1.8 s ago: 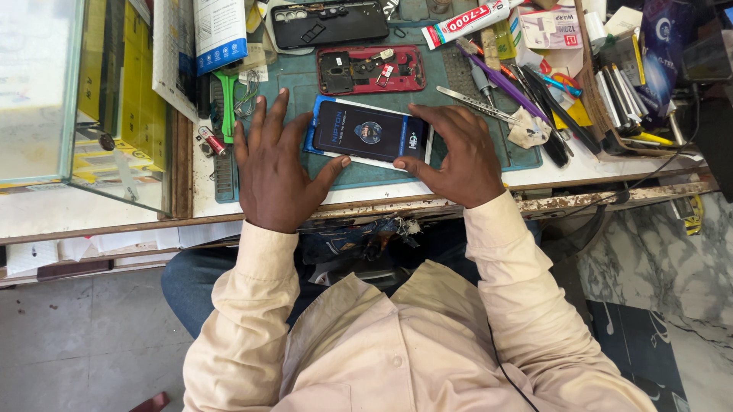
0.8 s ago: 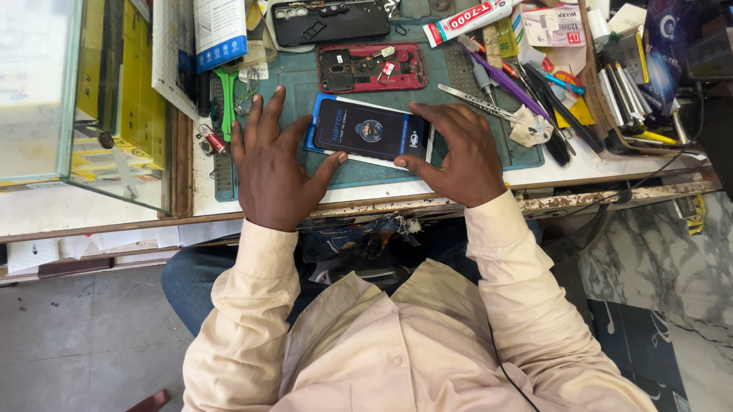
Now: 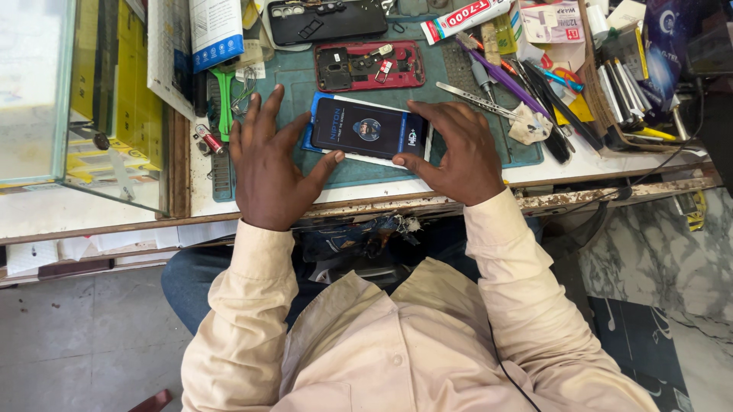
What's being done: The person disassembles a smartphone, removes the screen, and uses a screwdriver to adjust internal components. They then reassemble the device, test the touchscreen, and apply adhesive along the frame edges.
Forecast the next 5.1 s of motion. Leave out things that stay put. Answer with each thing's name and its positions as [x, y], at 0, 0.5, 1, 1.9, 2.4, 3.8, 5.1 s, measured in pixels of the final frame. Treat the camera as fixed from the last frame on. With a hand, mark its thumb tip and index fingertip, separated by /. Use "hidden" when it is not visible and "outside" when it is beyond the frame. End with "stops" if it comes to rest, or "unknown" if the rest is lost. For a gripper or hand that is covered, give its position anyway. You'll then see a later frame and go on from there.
left hand: [340, 158]/[310, 118] [340, 158]/[307, 120] [340, 163]/[308, 121] [340, 159]/[307, 115] [339, 157]/[306, 110] [336, 146]/[304, 101] [339, 149]/[305, 98]

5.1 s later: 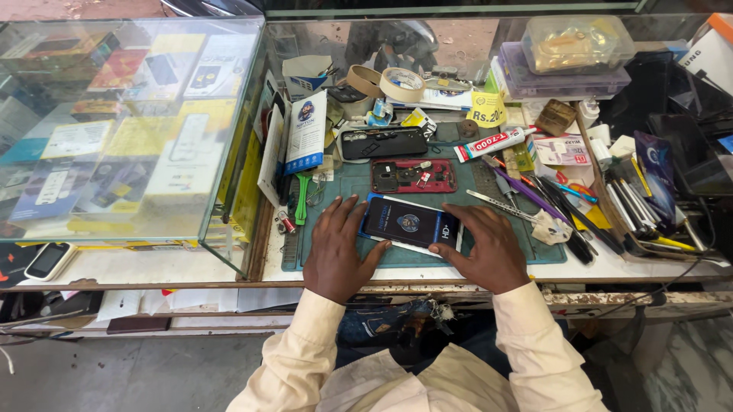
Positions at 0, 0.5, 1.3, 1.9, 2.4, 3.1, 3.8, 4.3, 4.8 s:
left hand: [385, 244]/[363, 203] [387, 245]/[363, 202] [388, 246]/[364, 204] [386, 246]/[364, 203] [387, 247]/[364, 204] [387, 247]/[360, 196] [395, 254]/[370, 202] [405, 225]/[388, 176] [396, 226]/[379, 186]

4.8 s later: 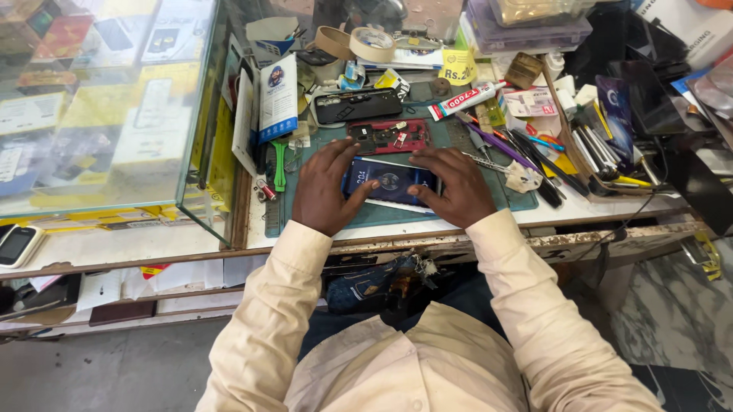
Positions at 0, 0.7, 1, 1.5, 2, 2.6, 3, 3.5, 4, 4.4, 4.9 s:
left hand: [374, 183]/[354, 144] [375, 187]/[352, 146] [375, 187]/[352, 146] [374, 187]/[352, 146] [375, 188]/[352, 146] [383, 216]/[357, 144] stops
right hand: [407, 190]/[412, 158] [415, 183]/[418, 159] [417, 182]/[418, 159] [417, 180]/[418, 160] [418, 179]/[419, 162] [436, 182]/[422, 176] [420, 204]/[391, 174] [432, 184]/[427, 185] [429, 198]/[398, 164] [453, 178]/[419, 177] [449, 192]/[419, 183]

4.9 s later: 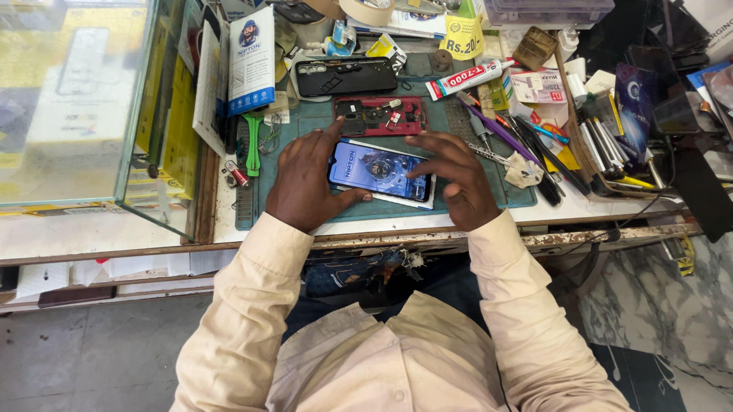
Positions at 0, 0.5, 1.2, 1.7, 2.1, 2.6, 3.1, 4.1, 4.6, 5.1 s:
right hand: [449, 193]/[412, 175] [454, 189]/[424, 183] [423, 207]/[396, 159] [407, 212]/[379, 167] [413, 198]/[385, 154] [425, 206]/[392, 172] [421, 192]/[387, 152] [422, 185]/[388, 157] [433, 203]/[395, 186] [436, 176]/[396, 161]

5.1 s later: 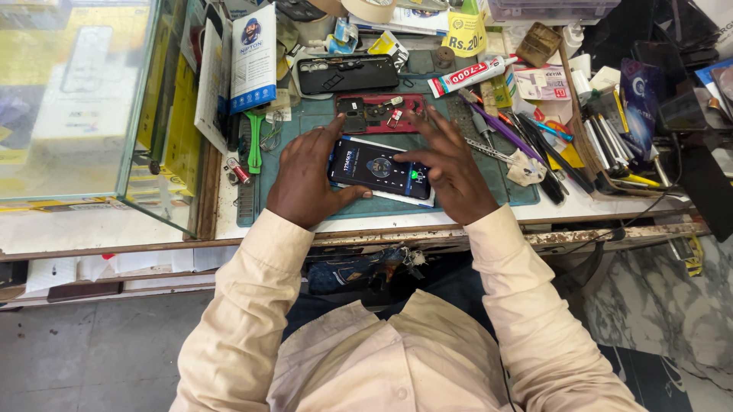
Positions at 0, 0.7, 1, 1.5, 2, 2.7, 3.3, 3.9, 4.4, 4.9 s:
right hand: [435, 172]/[397, 158] [440, 177]/[402, 171] [452, 161]/[407, 155] [457, 150]/[432, 165] [451, 153]/[431, 167] [434, 173]/[417, 173] [433, 191]/[394, 167] [426, 211]/[386, 171] [418, 194]/[386, 162] [429, 203]/[396, 184]

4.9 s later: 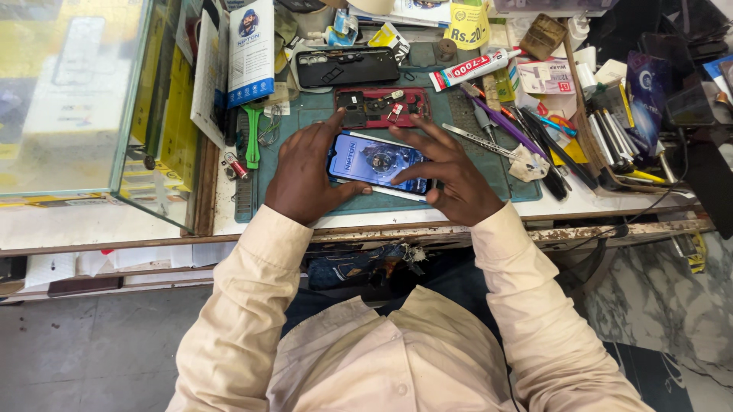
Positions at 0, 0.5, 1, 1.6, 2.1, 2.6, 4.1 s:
right hand: [430, 199]/[396, 180] [472, 152]/[423, 151] [460, 161]/[421, 158] [457, 164]/[419, 159] [469, 148]/[437, 145] [461, 156]/[429, 148] [411, 175]/[418, 147]

